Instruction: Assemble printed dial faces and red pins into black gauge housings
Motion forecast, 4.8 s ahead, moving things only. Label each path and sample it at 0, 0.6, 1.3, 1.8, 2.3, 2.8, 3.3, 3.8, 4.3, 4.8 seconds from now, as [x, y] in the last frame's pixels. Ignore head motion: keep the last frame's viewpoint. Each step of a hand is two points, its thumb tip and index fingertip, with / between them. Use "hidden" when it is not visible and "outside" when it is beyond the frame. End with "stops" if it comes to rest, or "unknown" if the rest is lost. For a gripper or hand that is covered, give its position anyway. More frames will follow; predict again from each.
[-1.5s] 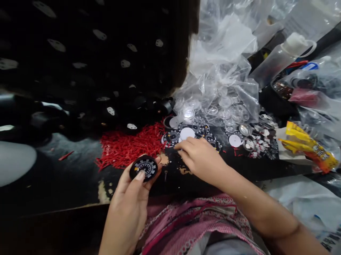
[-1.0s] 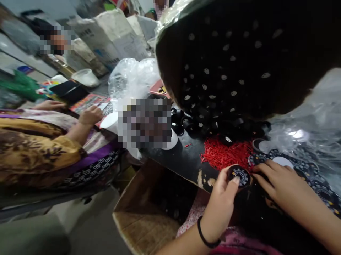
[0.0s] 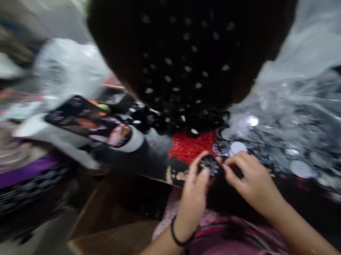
black gauge housing with printed dial: [211, 168] [218, 165] [221, 165] [224, 156] [227, 155] [236, 164] [231, 167] hidden hidden hidden
black round gauge housing: hidden hidden hidden hidden hidden hidden hidden hidden [212, 149] [215, 160]
red pointer pin: [222, 165] [222, 168] [223, 170] [225, 162] [226, 155] hidden hidden hidden hidden hidden
clear plastic lens cover: hidden hidden hidden hidden [248, 127] [238, 164] [233, 168] hidden hidden hidden
left hand: [204, 166]/[204, 153] [220, 170]/[217, 159] [220, 170]/[218, 159] [225, 162]/[224, 158] [222, 152]/[226, 149] [236, 164]/[234, 151] [243, 170]/[238, 149] [157, 182]/[152, 169] [210, 155]/[202, 132] [211, 157]/[213, 152]
right hand: [227, 166]/[226, 171] [226, 169]/[229, 175] [226, 171]/[233, 180] [231, 157]/[230, 161] [250, 132]/[241, 127] [237, 143]/[234, 155] [238, 145]/[232, 158] [212, 158]/[212, 167] [222, 153]/[219, 155] [240, 149]/[239, 142]

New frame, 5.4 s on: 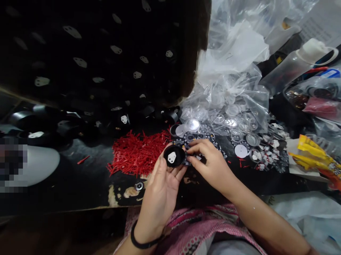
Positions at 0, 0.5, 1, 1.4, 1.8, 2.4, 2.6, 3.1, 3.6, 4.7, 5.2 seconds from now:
black round gauge housing: [174, 156] [188, 156] [184, 159] [183, 173] [150, 174] [150, 168] [151, 164] [167, 165] [166, 166] [171, 165] [179, 163]
black printed dial face: [190, 148] [204, 147] [188, 159] [185, 174] [151, 174] [150, 168] [151, 163] [170, 164] [169, 166] [171, 165] [180, 163]
red pointer pin: hidden hidden hidden hidden hidden [170, 163] [166, 169] [171, 168] [170, 171] hidden [180, 163]
left hand: [162, 155]/[170, 145] [180, 155]/[186, 147] [182, 159]/[183, 150] [185, 173]/[184, 161] [150, 174]/[152, 167] [145, 168]/[154, 160] [152, 166]/[152, 152] [170, 169]/[168, 155] [169, 171]/[167, 158] [176, 178]/[173, 165] [173, 162]/[173, 154]
right hand: [189, 157]/[187, 156] [207, 144]/[203, 135] [191, 154]/[191, 155] [190, 169]/[186, 162] [172, 153]/[172, 152] [171, 163]/[175, 165] [168, 166]/[172, 170] [173, 167]/[176, 173] [173, 170]/[176, 175] [179, 164]/[178, 167] [199, 129]/[192, 125]

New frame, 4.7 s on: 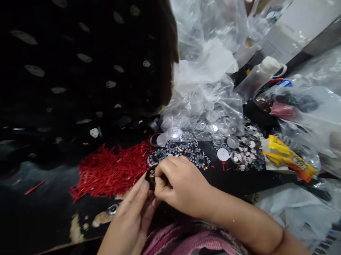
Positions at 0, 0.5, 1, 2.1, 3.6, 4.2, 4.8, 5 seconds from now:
black round gauge housing: [152, 178] [161, 174] [159, 179] hidden hidden hidden hidden hidden
black round gauge housing: hidden hidden hidden [53, 150] [134, 184] [151, 184] [131, 196] [125, 196]
black printed dial face: [153, 177] [163, 174] hidden hidden hidden hidden hidden hidden
black printed dial face: hidden hidden hidden hidden [152, 157] [152, 185] [132, 196] [126, 196]
clear plastic lens cover: hidden [177, 133] [163, 179] hidden hidden hidden hidden hidden
left hand: [158, 192]/[155, 177] [154, 175]/[155, 165] [160, 179]/[160, 164] [61, 154]/[56, 143] [118, 183]/[134, 170] [150, 188]/[151, 172] [132, 197]/[131, 184] [125, 195]/[128, 184]
right hand: [160, 176]/[159, 179] [182, 136]/[175, 132] [160, 170]/[156, 167] [147, 191]/[150, 199] [160, 159]/[159, 157] [156, 179]/[159, 174] [151, 168]/[153, 168] [154, 162]/[156, 162]

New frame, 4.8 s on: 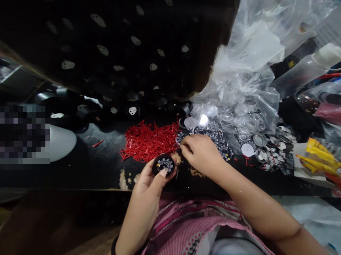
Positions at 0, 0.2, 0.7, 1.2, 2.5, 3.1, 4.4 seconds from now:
black round gauge housing: [164, 166] [160, 164] [167, 158] [176, 155] [188, 156] [189, 157] hidden
black printed dial face: [165, 166] [161, 164] [169, 158] [178, 155] [189, 157] hidden hidden
red pointer pin: hidden hidden [182, 155] [179, 157] [190, 157] hidden hidden
clear plastic lens cover: hidden hidden hidden hidden [204, 123] [191, 159] hidden
left hand: [166, 167]/[163, 157] [161, 163]/[162, 155] [164, 158]/[165, 148] [178, 159]/[175, 149] [181, 158]/[180, 147] [189, 158]/[189, 146] unknown
right hand: [180, 147]/[180, 148] [181, 143]/[183, 144] [183, 156]/[185, 159] [183, 157]/[185, 163] [202, 124]/[204, 119] [191, 142]/[187, 149] [192, 142]/[190, 136]

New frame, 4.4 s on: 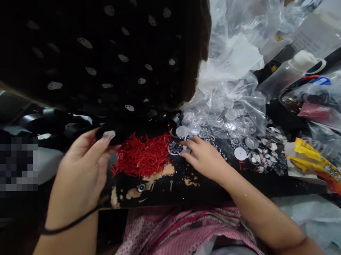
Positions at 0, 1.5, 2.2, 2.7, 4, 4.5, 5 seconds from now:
black round gauge housing: hidden [174, 168] [149, 179] [152, 168] [170, 166] [175, 164] [177, 165]
black printed dial face: [176, 147] [176, 170] [150, 179] [153, 167] [171, 166] [176, 165] [178, 165]
red pointer pin: hidden hidden hidden [170, 170] hidden [177, 163] [177, 165]
right hand: [184, 151]/[182, 144] [178, 164]/[180, 160] [172, 162]/[175, 162] [173, 169]/[175, 174] [178, 164]/[177, 166] [184, 158]/[183, 160] [213, 124]/[211, 118]

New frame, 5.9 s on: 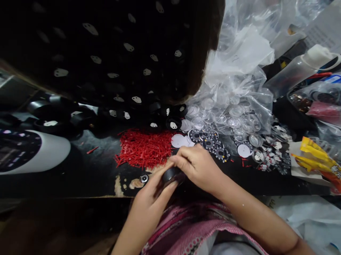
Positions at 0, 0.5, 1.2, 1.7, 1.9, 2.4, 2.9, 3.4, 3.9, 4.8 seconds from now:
black round gauge housing: hidden [173, 133] [180, 162] [184, 161] [184, 167] [154, 171] [160, 162] [171, 157] [171, 161] [181, 156]
black printed dial face: hidden hidden [200, 155] [186, 161] [185, 167] [155, 171] [161, 162] [173, 157] [174, 163] [183, 157]
red pointer pin: hidden hidden hidden hidden hidden hidden [177, 158] [175, 161] [174, 166] [182, 157]
right hand: [173, 152]/[179, 163] [166, 143]/[169, 125] [203, 148]/[203, 148] [188, 154]/[194, 157] [189, 165]/[191, 160] [173, 147]/[175, 146] [179, 159]/[181, 163] [177, 161]/[179, 168] [178, 166]/[186, 175] [222, 125]/[216, 118]

